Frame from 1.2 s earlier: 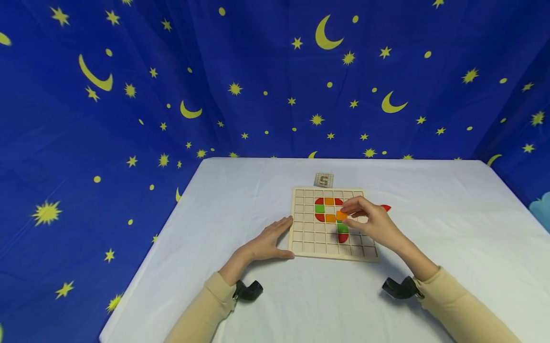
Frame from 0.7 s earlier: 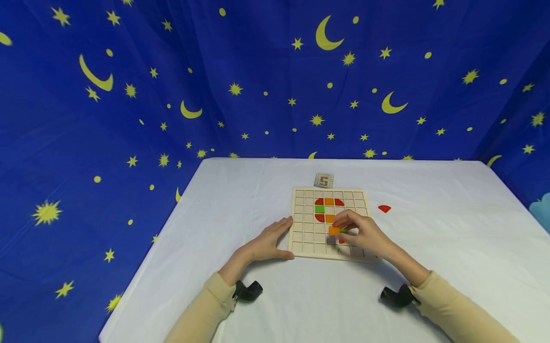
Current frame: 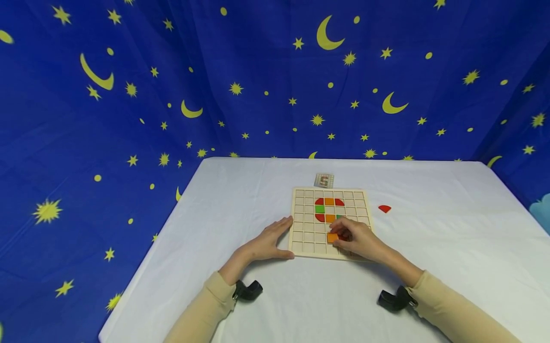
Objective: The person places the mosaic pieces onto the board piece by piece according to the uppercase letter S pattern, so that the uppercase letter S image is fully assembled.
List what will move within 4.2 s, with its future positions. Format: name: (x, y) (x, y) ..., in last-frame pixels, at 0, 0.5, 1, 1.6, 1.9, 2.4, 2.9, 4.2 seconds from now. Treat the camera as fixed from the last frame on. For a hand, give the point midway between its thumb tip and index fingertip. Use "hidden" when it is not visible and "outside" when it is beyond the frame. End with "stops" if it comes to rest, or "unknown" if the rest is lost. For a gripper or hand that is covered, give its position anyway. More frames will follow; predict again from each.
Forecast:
red quarter-circle mosaic tile: (385, 209) (385, 209) (385, 209) (384, 209) (385, 207) (382, 208) (379, 207) (363, 196)
right hand: (329, 236) (330, 235) (356, 199) (387, 199) (384, 206) (383, 204) (381, 204) (362, 195)

